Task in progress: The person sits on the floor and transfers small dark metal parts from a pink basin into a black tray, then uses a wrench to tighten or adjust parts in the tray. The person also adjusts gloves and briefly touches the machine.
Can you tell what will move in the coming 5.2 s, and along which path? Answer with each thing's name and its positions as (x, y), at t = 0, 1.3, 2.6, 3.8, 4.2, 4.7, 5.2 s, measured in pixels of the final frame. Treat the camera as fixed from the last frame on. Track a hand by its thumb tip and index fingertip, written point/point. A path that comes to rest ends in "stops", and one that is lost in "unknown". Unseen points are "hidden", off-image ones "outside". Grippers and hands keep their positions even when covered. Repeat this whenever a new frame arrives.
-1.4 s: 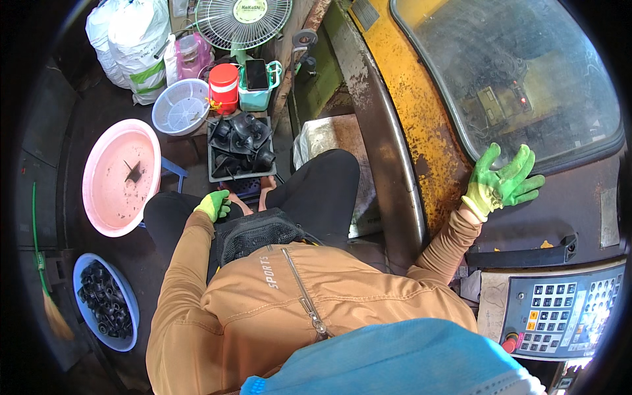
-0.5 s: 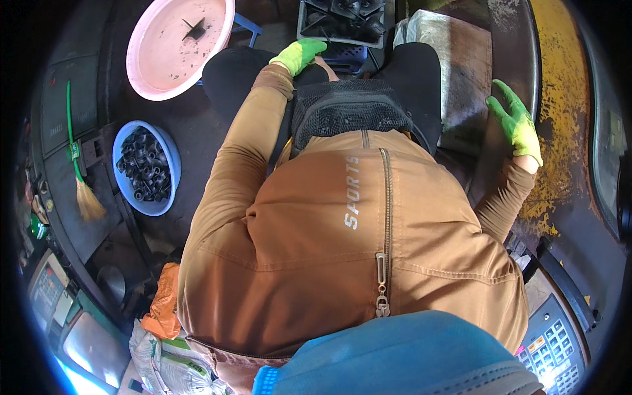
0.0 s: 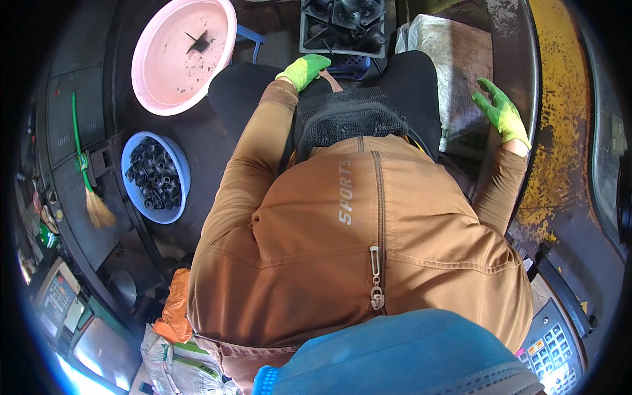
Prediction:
hooked metal rod tool: hidden hidden hidden (403, 2) (374, 8) (365, 10) (335, 43)
black molded part with square flange: hidden hidden hidden hidden (331, 27) (333, 24) (317, 37)
left hand: (329, 61)/(329, 66) (330, 57)/(331, 63) (337, 71)/(344, 64) (322, 34)/(311, 23) (331, 35)/(331, 25) (344, 32)/(328, 10) (325, 44)/(318, 34)
right hand: (477, 96)/(481, 80) (479, 108)/(485, 92) outside (401, 28)/(389, 26) (370, 27)/(364, 35) (357, 26)/(354, 27) (349, 60)/(348, 65)

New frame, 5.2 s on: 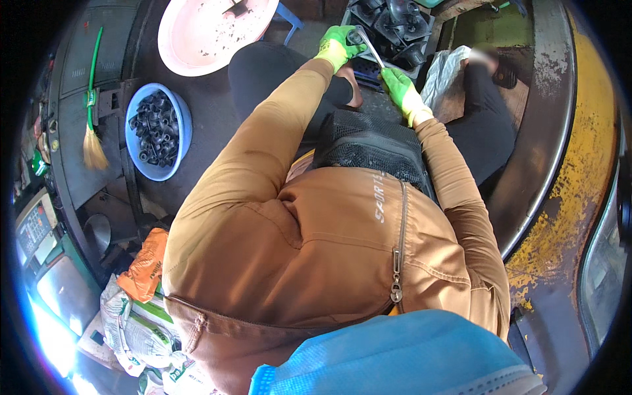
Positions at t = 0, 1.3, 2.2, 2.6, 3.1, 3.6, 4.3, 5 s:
hooked metal rod tool: (372, 49) (370, 53) (368, 55) (370, 51) (372, 50) (371, 48) (368, 54) (419, 40)
black molded part with square flange: (355, 39) (352, 45) (354, 42) (353, 42) (354, 42) (354, 43) (354, 43) outside
left hand: (362, 48)/(358, 35) (358, 56)/(354, 40) (359, 51)/(355, 37) (361, 52)/(356, 40) (360, 52)/(356, 39) (360, 53)/(355, 34) (362, 51)/(356, 35) outside
right hand: (382, 72)/(378, 75) (383, 78)/(385, 79) (381, 76)/(383, 74) (378, 77)/(381, 77) (382, 74)/(386, 76) (381, 69)/(383, 70) (379, 74)/(383, 77) (418, 79)/(416, 79)

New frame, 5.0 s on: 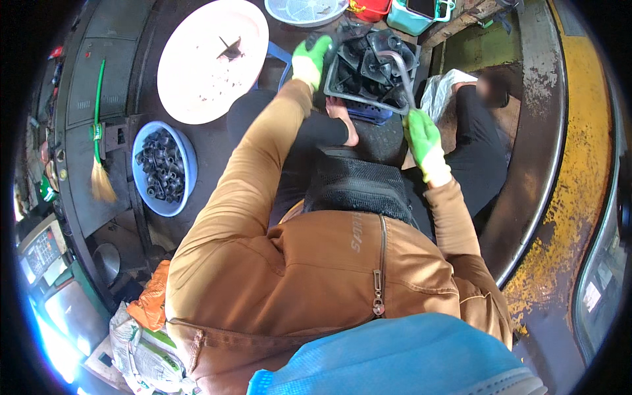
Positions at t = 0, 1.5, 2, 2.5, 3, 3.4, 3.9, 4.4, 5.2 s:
hooked metal rod tool: (405, 77) (356, 91) (359, 90) (359, 88) (362, 87) (358, 90) (357, 89) (360, 91) (445, 76)
black molded part with square flange: hidden (337, 80) (341, 80) (341, 81) (344, 81) (342, 81) (341, 80) (342, 81) (313, 6)
left hand: (332, 40)/(319, 40) (325, 84)/(320, 84) (347, 91)/(341, 73) (348, 92)/(340, 75) (348, 90)/(343, 74) (348, 93)/(345, 77) (348, 91)/(345, 74) (346, 90)/(344, 73) (337, 16)/(327, 9)
right hand: (406, 119)/(404, 118) (368, 112)/(373, 113) (370, 113)/(373, 112) (367, 112)/(371, 111) (368, 111)/(374, 112) (369, 111)/(373, 112) (369, 112)/(372, 112) (372, 112)/(376, 115) (440, 106)/(426, 118)

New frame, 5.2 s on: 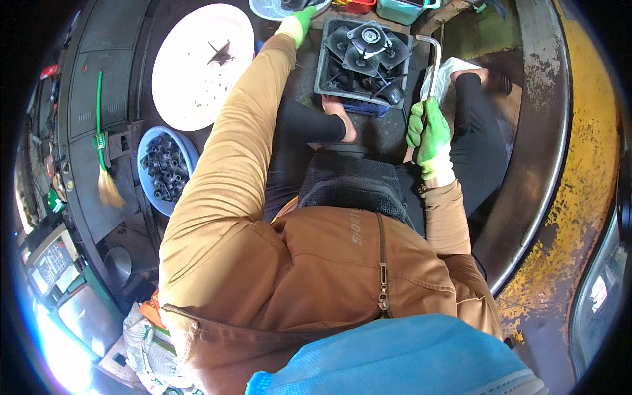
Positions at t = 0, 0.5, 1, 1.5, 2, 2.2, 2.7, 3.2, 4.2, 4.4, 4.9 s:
hooked metal rod tool: (436, 67) (419, 71) (379, 74) (351, 80) (352, 90) (352, 91) (354, 89) (352, 91) (354, 84) (358, 77) (353, 84)
black molded part with square flange: (296, 4) (309, 2) hidden hidden hidden hidden hidden hidden hidden hidden hidden
black molded part with square flange: (369, 39) (379, 40) (330, 70) (336, 80) stops
left hand: (322, 12)/(312, 5) (375, 40)/(380, 26) (335, 72)/(320, 48) (341, 90)/(333, 70) (340, 89)/(333, 66) (339, 89)/(332, 66) (341, 93)/(334, 68) (340, 91)/(333, 67) stops
right hand: (431, 100)/(418, 113) (418, 100)/(406, 112) (386, 104)/(380, 115) (365, 109)/(369, 110) (363, 111)/(369, 111) (364, 110)/(369, 110) (365, 108)/(373, 111) (363, 110)/(369, 109) (360, 110)/(365, 108) (364, 106)/(369, 104) (364, 106)/(369, 106)

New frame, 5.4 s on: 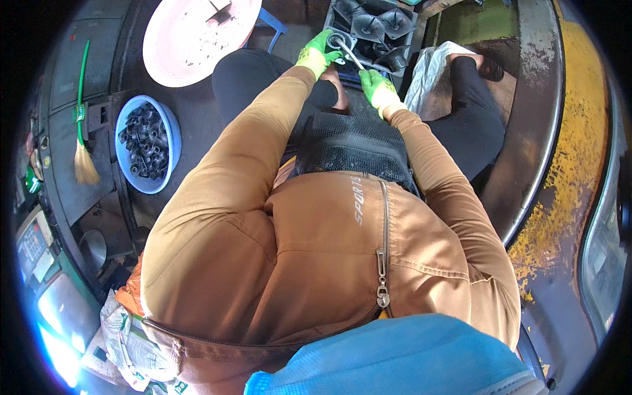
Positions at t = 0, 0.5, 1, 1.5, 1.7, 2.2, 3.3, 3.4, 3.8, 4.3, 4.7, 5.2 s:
hooked metal rod tool: (352, 54) (351, 54) (368, 40) (459, 43) (449, 44) (412, 39) (354, 49) (360, 37) (352, 55) (358, 53) (356, 50) (350, 55)
black molded part with square flange: (337, 42) (337, 42) (334, 40) outside hidden hidden hidden hidden hidden hidden hidden hidden
black molded part with square flange: (367, 27) (367, 27) (367, 27) (367, 27) (370, 27) (351, 9) (336, 44) stops
left hand: (340, 54)/(333, 30) (340, 54)/(333, 31) (339, 49)/(327, 29) (351, 5)/outside (358, 47)/(358, 34) (329, 6)/(330, 8) (341, 54)/(337, 35) stops
right hand: (363, 71)/(368, 76) (359, 73)/(363, 77) (375, 71)/(374, 69) (448, 67)/(433, 76) (440, 68)/(427, 76) (409, 67)/(398, 77) (365, 67)/(369, 70) (368, 66)/(369, 67) (361, 73)/(367, 76) (367, 72)/(371, 76) (366, 70)/(370, 74) (361, 76)/(366, 79)

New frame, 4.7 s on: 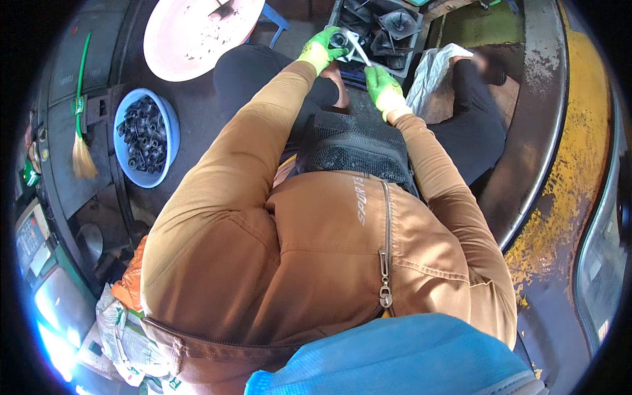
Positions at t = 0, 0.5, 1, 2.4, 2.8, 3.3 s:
hooked metal rod tool: (359, 49) (353, 54) (353, 55) (464, 48) (442, 44) (355, 54)
black molded part with square flange: hidden hidden hidden hidden (386, 28) (335, 42)
left hand: (345, 53)/(339, 32) (345, 53)/(342, 31) (347, 53)/(342, 31) (385, 37)/(377, 29) (368, 38)/(363, 34) (325, 51)/(314, 41)
right hand: (369, 70)/(372, 74) (364, 75)/(368, 79) (363, 74)/(366, 76) (453, 73)/(439, 80) (430, 68)/(419, 77) (365, 73)/(370, 78)

